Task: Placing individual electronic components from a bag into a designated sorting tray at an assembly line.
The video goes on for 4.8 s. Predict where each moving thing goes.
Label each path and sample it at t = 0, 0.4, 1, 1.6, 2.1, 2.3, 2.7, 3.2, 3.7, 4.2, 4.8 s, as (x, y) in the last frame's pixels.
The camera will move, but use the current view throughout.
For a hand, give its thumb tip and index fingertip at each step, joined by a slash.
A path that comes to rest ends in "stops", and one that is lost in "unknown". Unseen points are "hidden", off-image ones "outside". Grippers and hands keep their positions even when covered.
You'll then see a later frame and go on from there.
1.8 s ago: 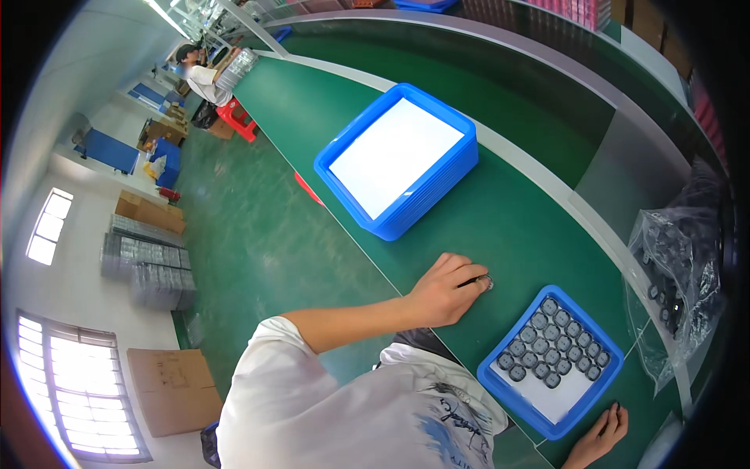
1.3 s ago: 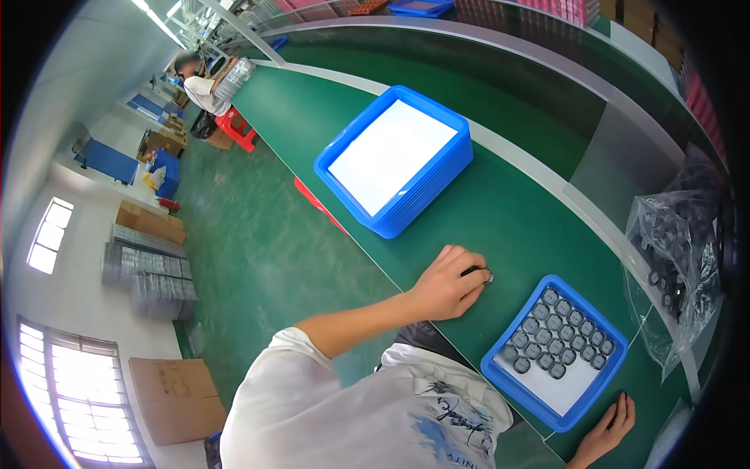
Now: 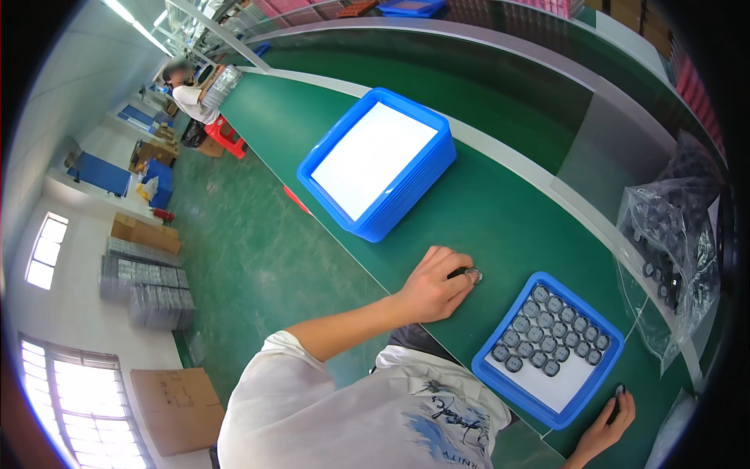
round gray component: (475, 276) (478, 268) (528, 376) stops
round gray component: (620, 390) (621, 388) (541, 382) stops
round gray component: hidden hidden hidden hidden hidden hidden hidden (491, 266) (494, 265) (496, 266) (570, 363)
round gray component: hidden hidden hidden hidden hidden hidden (659, 330) (619, 386) (615, 388) (614, 388) (580, 367)
left hand: (470, 285)/(474, 280) (466, 276)/(469, 273) (511, 384)/(519, 379) (594, 335)/(594, 327) (651, 298)/(657, 278) (647, 293)/(653, 273) (566, 256)/(574, 238) (486, 276)/(490, 255) (492, 269)/(501, 257) (487, 271)/(497, 266) (558, 369)/(561, 368)
right hand: (616, 404)/(624, 394) (617, 401)/(625, 396) (537, 402)/(542, 398) (660, 315)/(664, 306) (664, 295)/(669, 285) (657, 293)/(663, 281) (650, 329)/(663, 314) (610, 401)/(621, 391) (608, 400)/(616, 390) (610, 400)/(617, 393) (577, 383)/(581, 380)

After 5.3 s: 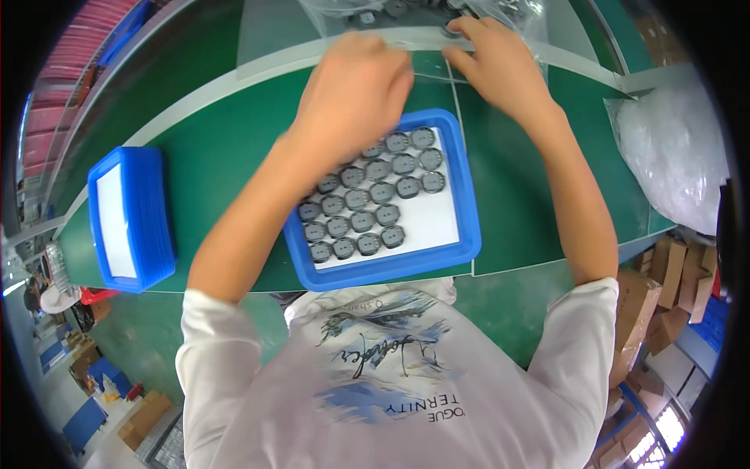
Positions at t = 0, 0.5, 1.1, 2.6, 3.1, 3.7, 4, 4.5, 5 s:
round gray component: hidden hidden (353, 230) (412, 208) stops
round gray component: hidden (516, 89) (484, 214) (436, 203) stops
round gray component: hidden hidden hidden (274, 134) (257, 186) (250, 188) (284, 199) (429, 225) (420, 224)
round gray component: hidden hidden hidden (505, 139) (502, 187) (500, 186) (492, 201) (448, 225) (441, 223)
left hand: (402, 80)/(400, 72) (397, 62)/(396, 34) (332, 247)/(350, 218) (272, 145)/(273, 128) (262, 194)/(259, 187) (246, 198)/(246, 189) (282, 216)/(279, 211) (421, 246)/(416, 245) (353, 251)/(350, 205)
right hand: (451, 50)/(455, 27) (521, 112)/(514, 89) (496, 226)/(497, 217) (498, 157)/(504, 133) (508, 200)/(504, 186) (506, 197)/(504, 185) (502, 213)/(503, 206) (465, 238)/(462, 233) (444, 236)/(437, 218)

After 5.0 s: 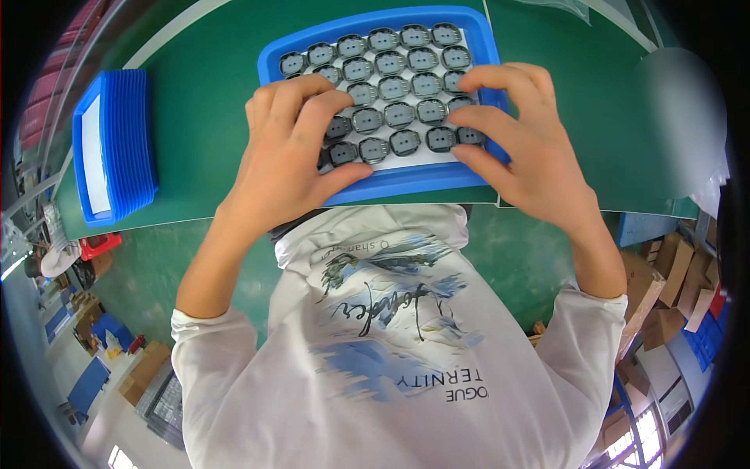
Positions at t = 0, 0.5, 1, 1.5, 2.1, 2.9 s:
blue tray of components: (383, 102) (383, 102) (383, 102) (372, 94) outside (196, 3)
left hand: (352, 164)/(350, 100) (361, 172)/(360, 130) (303, 153)/(283, 98) (271, 183)/(223, 107) (357, 196)/(354, 149) (472, 131)/(477, 104)
right hand: (467, 151)/(460, 124) (440, 145)/(433, 117) (499, 104)/(503, 85) (490, 94)/(491, 93) outside unknown

